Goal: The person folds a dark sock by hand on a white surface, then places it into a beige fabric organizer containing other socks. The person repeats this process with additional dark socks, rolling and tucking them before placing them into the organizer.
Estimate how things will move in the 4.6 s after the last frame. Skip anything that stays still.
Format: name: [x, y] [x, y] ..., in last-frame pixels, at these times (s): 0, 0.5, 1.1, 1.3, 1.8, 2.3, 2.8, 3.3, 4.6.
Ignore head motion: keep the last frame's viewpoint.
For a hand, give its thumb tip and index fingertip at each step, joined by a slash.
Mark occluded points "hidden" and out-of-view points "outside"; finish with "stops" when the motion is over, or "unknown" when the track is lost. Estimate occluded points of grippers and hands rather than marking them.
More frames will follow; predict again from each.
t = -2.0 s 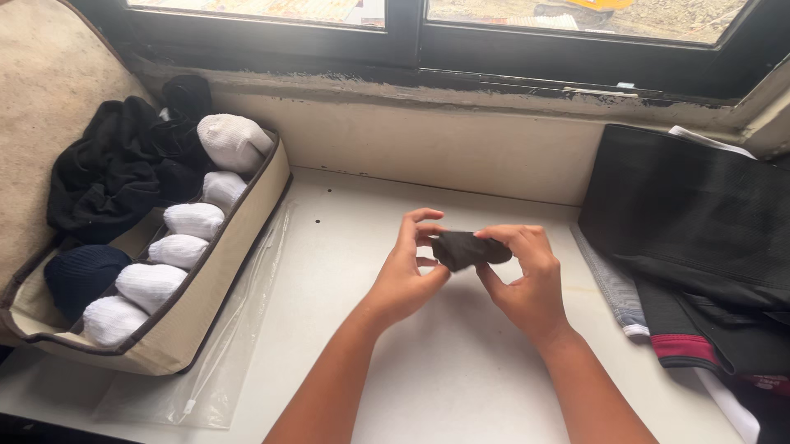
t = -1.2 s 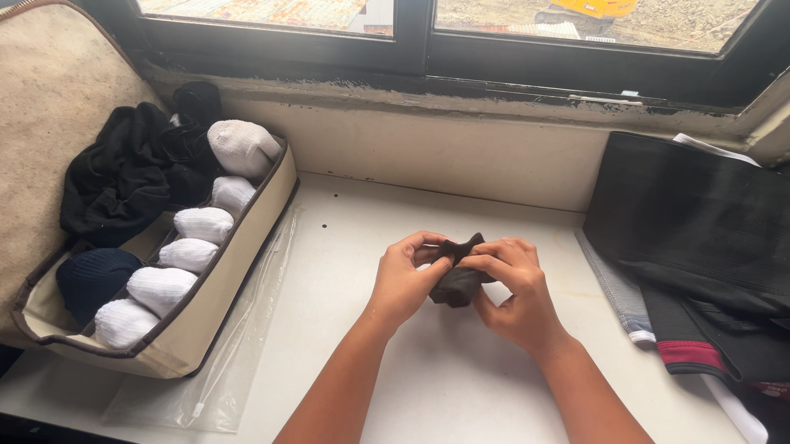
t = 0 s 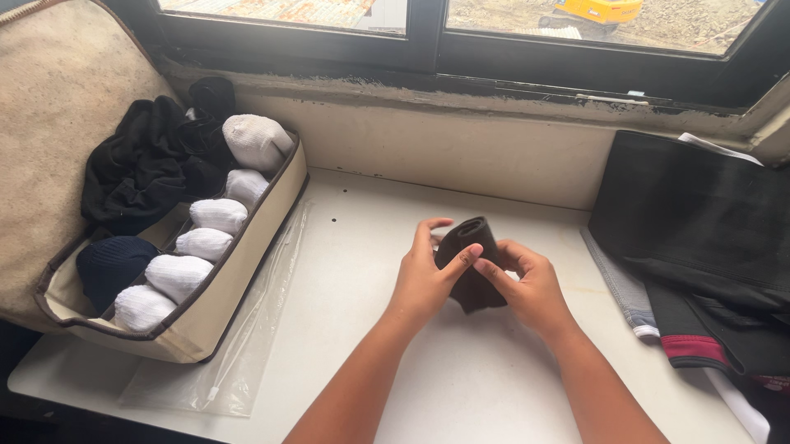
small folded dark sock: [472, 261] [484, 248] [487, 259] [488, 258] [500, 252] [498, 253] [484, 260] [487, 269] [521, 254]
left hand: [482, 244]/[449, 220] [464, 243]/[447, 242] [460, 239]/[453, 247] [459, 245]/[452, 241] [465, 245]/[480, 257] [482, 258]/[467, 223] [490, 259]/[471, 218] [503, 277]/[481, 230] [535, 299]/[502, 267]
right hand: [477, 263]/[476, 258] [483, 252]/[489, 229] [500, 261]/[496, 240] [495, 263]/[497, 243] [507, 259]/[510, 237] [519, 252]/[523, 228] [492, 265]/[486, 246] [499, 292]/[483, 267] [531, 249]/[531, 236]

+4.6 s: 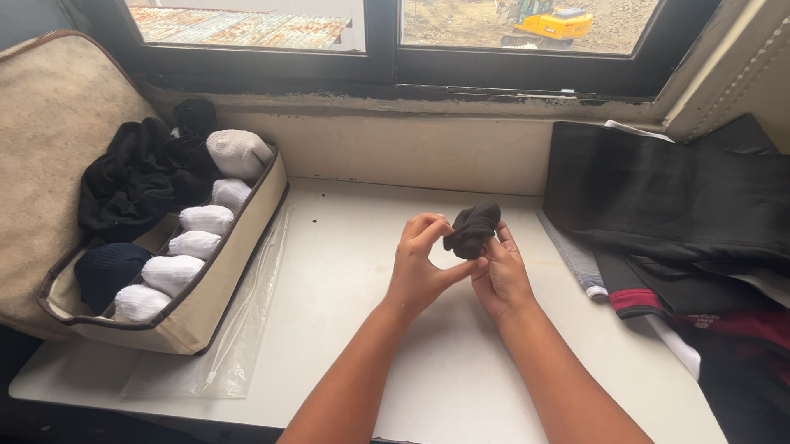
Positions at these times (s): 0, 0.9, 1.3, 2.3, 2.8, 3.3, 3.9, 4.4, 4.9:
small folded dark sock: [473, 231] [460, 225] [453, 228] [448, 251] [454, 250] [457, 245] [456, 236] [441, 238] [445, 239]
left hand: [483, 264]/[454, 239] [443, 248]/[433, 255] [454, 237]/[436, 217] [433, 258]/[426, 216] [427, 275]/[446, 234] [451, 250]/[440, 245] [447, 237]/[424, 213] [428, 246]/[426, 223] [415, 238]/[425, 235]
right hand: [483, 228]/[484, 219] [469, 240]/[473, 225] [458, 246]/[464, 225] [474, 246]/[460, 236] [481, 252]/[476, 258] [451, 247]/[467, 228] [474, 235]/[478, 217] [460, 252]/[458, 229] [473, 238]/[469, 224]

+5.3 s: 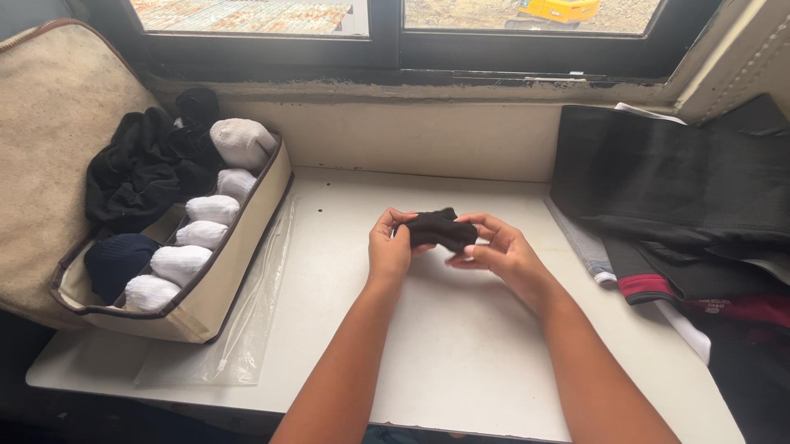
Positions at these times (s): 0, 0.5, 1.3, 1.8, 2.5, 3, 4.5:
small folded dark sock: [439, 231] [470, 225] [455, 225] [456, 230] [463, 237] [447, 229] [440, 237]
left hand: [409, 226]/[416, 222] [443, 231]/[448, 228] [420, 227]/[427, 227] [440, 217]/[432, 221] [449, 217]/[464, 225] [448, 219]/[439, 232] [417, 224]/[411, 225]
right hand: [469, 252]/[456, 226] [489, 221]/[490, 213] [484, 225]/[474, 211] [491, 246]/[470, 240] [485, 206]/[471, 230] [460, 230]/[457, 218] [443, 253]/[433, 223]

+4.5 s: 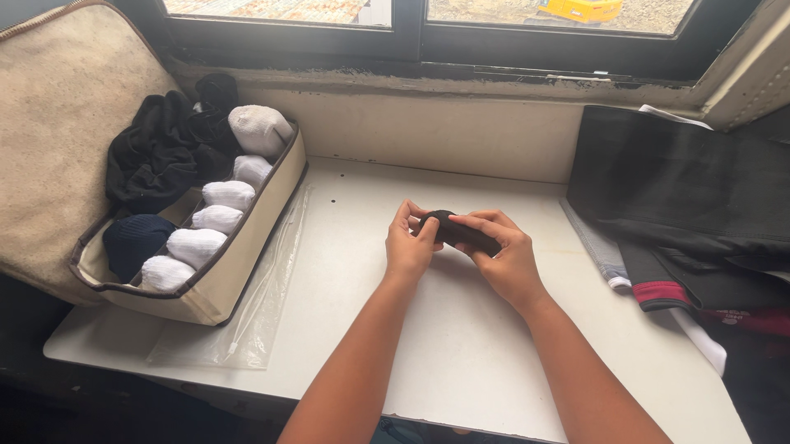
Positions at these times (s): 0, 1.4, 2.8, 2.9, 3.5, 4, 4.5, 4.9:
small folded dark sock: [457, 232] [465, 215] [289, 230] [274, 222] [338, 182] [331, 181] stops
long black sock: [156, 157] [156, 157] [156, 157] [156, 157] [156, 157] [156, 157] [129, 153] [248, 242]
left hand: [434, 218]/[427, 219] [453, 214]/[450, 207] [238, 271]/[208, 235] [222, 266]/[187, 223] [187, 223]/[182, 208] [128, 217]/[64, 184] [78, 198]/[27, 183] [70, 205]/[123, 183]
right hand: [459, 248]/[451, 218] [485, 217]/[472, 217] [261, 251]/[244, 224] [259, 216]/[240, 204] [338, 185]/[350, 174] [153, 202]/[136, 177] [110, 171]/[107, 162] [245, 217]/[240, 227]

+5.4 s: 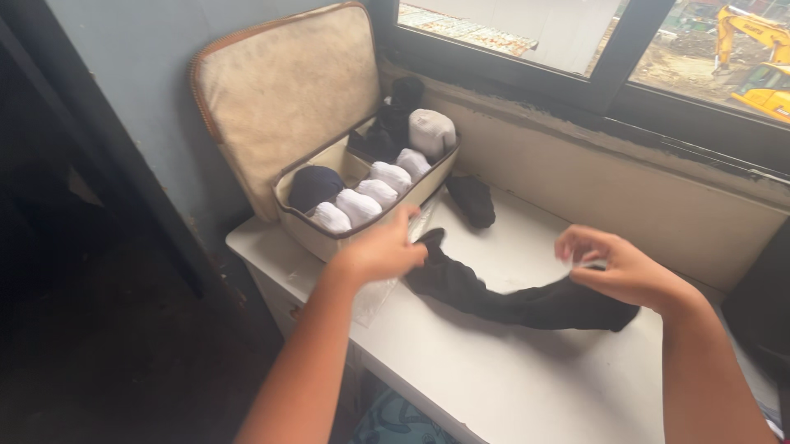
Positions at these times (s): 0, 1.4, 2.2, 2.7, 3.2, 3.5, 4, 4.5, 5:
long black sock: [525, 303] [581, 293] [581, 293] [581, 293] [581, 293] [581, 293] [563, 300] outside [685, 314]
long black sock: [386, 133] [438, 165] [617, 343] [626, 323] [607, 363] [602, 249] [583, 257] [574, 259] [560, 258]
left hand: [417, 251]/[413, 211] [376, 143]/[374, 143] [546, 336]/[522, 327] [533, 272]/[525, 263] [526, 300]/[545, 257] [523, 307]/[528, 255] [504, 292]/[508, 247] [489, 271]/[490, 240] [521, 300]/[532, 263]
right hand: [570, 268]/[572, 261] [473, 135]/[445, 123] [749, 327]/[734, 315] [715, 355]/[757, 336] [667, 422]/[649, 383] [767, 284]/[692, 252] [562, 332]/[581, 302] outside [538, 298]/[541, 288]

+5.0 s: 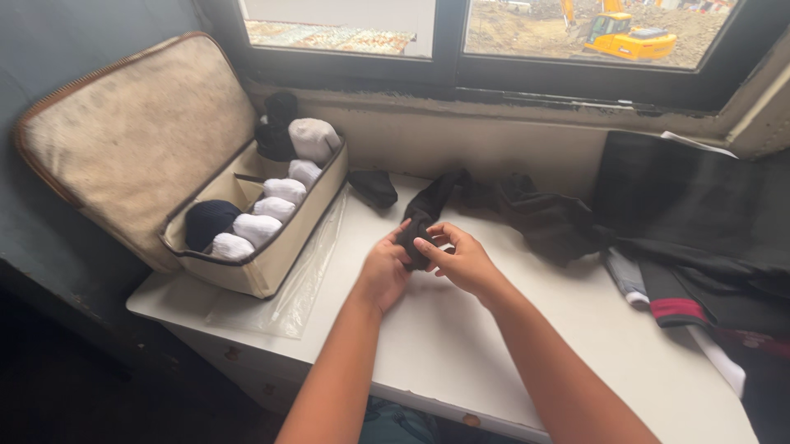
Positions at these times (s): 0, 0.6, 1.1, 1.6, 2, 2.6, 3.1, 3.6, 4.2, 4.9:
long black sock: [432, 207] [426, 200] [430, 203] [432, 210] [436, 215] [434, 213] [441, 217] [442, 209] [466, 208] [407, 192]
left hand: [409, 253]/[414, 219] [417, 229]/[417, 223] [413, 214]/[413, 210] [406, 208]/[421, 211] [426, 233]/[431, 224] [419, 212]/[429, 217] [438, 222]/[434, 215] [428, 214]/[418, 207] [457, 208]/[470, 210] [382, 182]/[384, 185]
right hand: [418, 246]/[422, 237] [439, 219]/[436, 214] [449, 213]/[440, 215] [440, 213]/[425, 212] [451, 217]/[449, 209] [436, 228]/[441, 199] [450, 219]/[445, 208] [454, 214]/[442, 197] [479, 204]/[476, 189] [431, 222]/[443, 193]

